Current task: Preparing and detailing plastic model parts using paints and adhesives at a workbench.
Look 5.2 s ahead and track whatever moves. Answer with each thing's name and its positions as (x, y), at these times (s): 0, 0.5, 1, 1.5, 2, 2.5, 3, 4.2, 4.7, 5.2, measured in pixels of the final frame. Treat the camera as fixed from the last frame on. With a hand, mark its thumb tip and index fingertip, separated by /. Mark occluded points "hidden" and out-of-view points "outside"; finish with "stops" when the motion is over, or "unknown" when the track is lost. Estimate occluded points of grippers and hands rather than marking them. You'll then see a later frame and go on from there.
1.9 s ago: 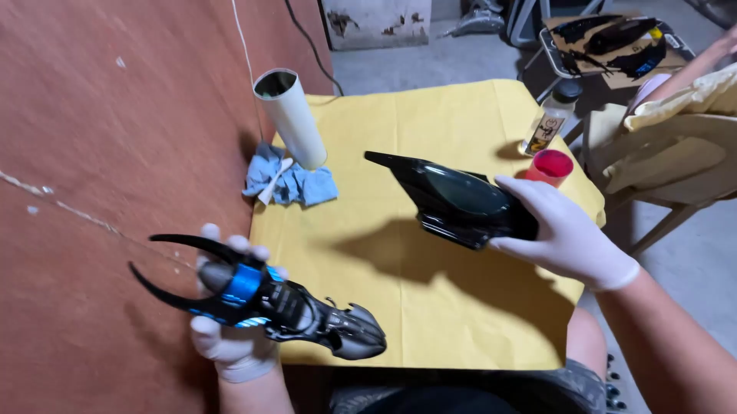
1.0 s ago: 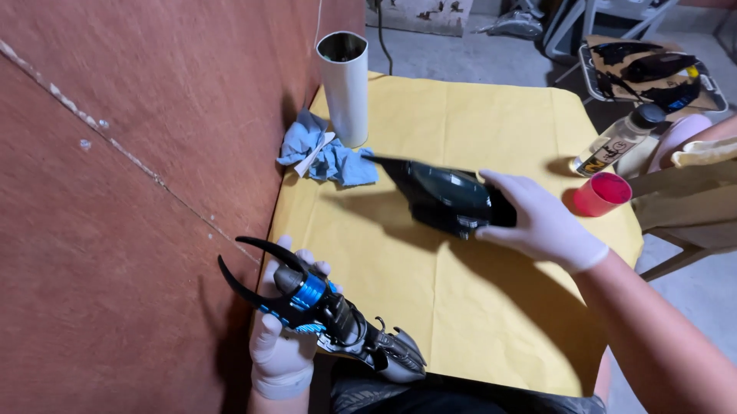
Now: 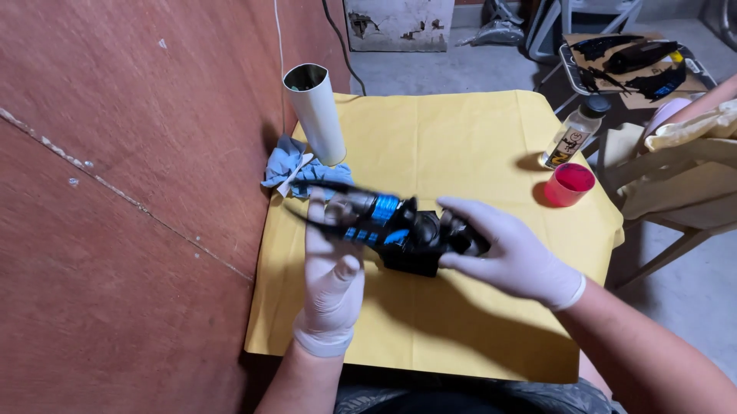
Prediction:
glossy black model hull with canopy: (417, 255) (417, 255) (417, 255) (417, 255) (440, 238) (438, 211) (424, 210) (406, 237) (430, 249) (431, 252)
black and blue pronged model part: (391, 227) (428, 130) (422, 135) (431, 132) stops
left hand: (373, 247)/(356, 183) (366, 342)/(362, 298) (360, 347)/(360, 312) (375, 283)/(382, 253) (350, 226)/(379, 209) (355, 201)/(375, 179) (335, 210)/(358, 189) (317, 256)/(331, 232) (347, 242)/(356, 235) (347, 245)/(358, 238)
right hand: (443, 264)/(439, 205) (459, 153)/(457, 118) (451, 162)/(453, 122) (494, 254)/(478, 194) (509, 272)/(504, 217) (526, 221)/(510, 211) (507, 202)/(498, 197) (498, 212)/(491, 205) (520, 220)/(515, 232) (507, 221)/(509, 236)

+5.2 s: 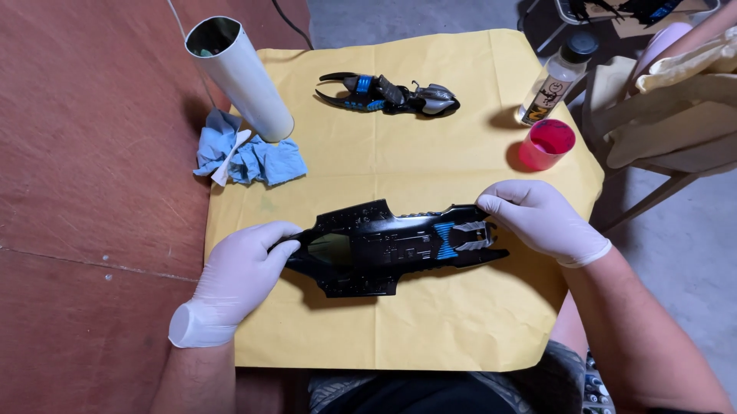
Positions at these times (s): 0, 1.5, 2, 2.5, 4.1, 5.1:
glossy black model hull with canopy: (386, 247) (382, 186) (383, 187) (379, 182) stops
left hand: (293, 244)/(306, 234) (295, 193)/(304, 169) (294, 196)/(305, 175) (322, 266)/(320, 230) unknown
right hand: (474, 199)/(477, 215) (476, 201)/(479, 184) (470, 202)/(475, 189) (579, 232)/(581, 214) (563, 384)/(570, 388) (578, 381)/(583, 383)

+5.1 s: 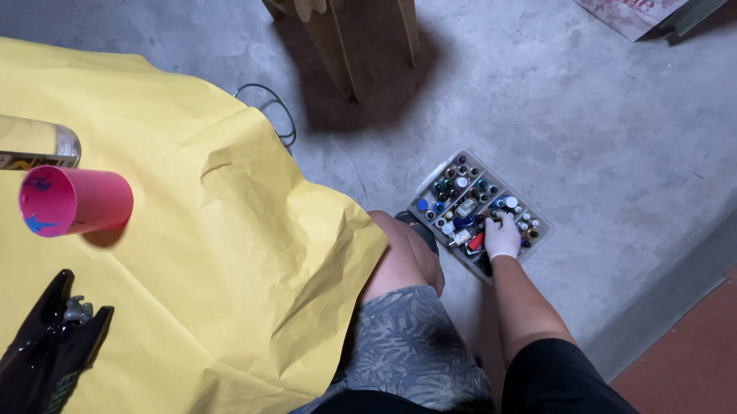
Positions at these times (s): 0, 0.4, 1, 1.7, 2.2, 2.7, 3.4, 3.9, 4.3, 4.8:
dark blue bottle with black cap: hidden hidden (482, 203) outside outside outside (97, 397) (105, 372) (99, 374) outside
right hand: (488, 221)/(494, 215) (476, 215)/(483, 219) (510, 199)/(523, 176) outside outside outside outside/(60, 343) (93, 394)/(62, 308) (82, 403)/(59, 301) outside

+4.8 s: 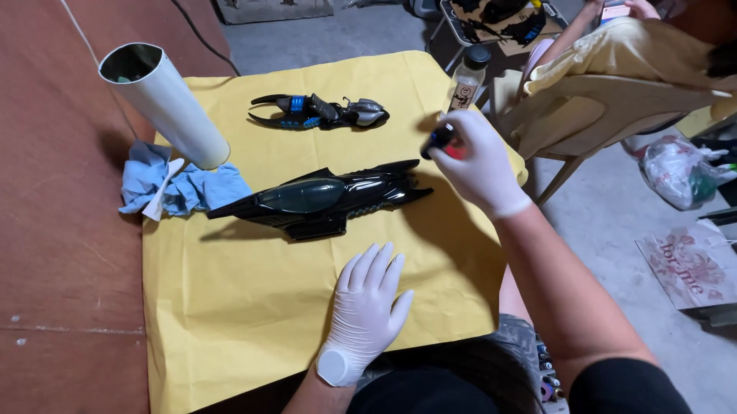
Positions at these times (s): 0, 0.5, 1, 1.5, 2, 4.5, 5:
dark blue bottle with black cap: (436, 140) (416, 126) stops
labelled blue bottle with pointed nozzle: hidden hidden hidden hidden hidden (600, 323) (568, 243)
right hand: (436, 149)/(440, 126) (419, 132)/(416, 100) (429, 127)/(433, 79) (433, 130)/(436, 81) (435, 128)/(439, 84) (629, 339)/(625, 336) (632, 226)/(604, 217)

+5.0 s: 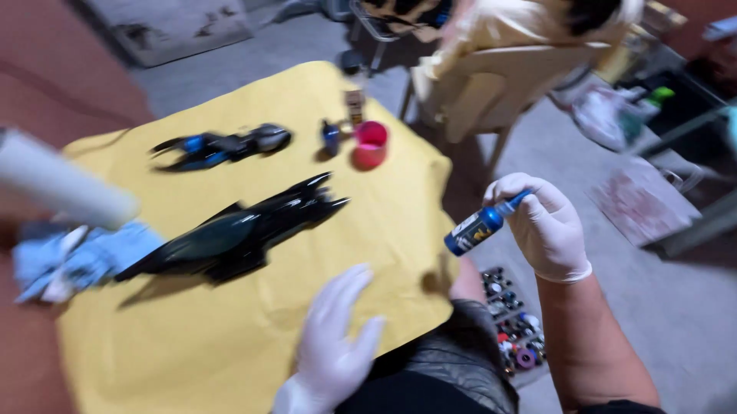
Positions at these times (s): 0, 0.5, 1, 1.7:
labelled blue bottle with pointed nozzle: (479, 228) (339, 245) (394, 197) (344, 158)
left hand: (377, 318)/(368, 276) (343, 277)/(333, 249) (360, 305)/(341, 267) (353, 307)/(338, 274)
right hand: (528, 199)/(505, 195) (352, 216)/(335, 205) (408, 178)/(402, 158) (342, 154)/(340, 140)

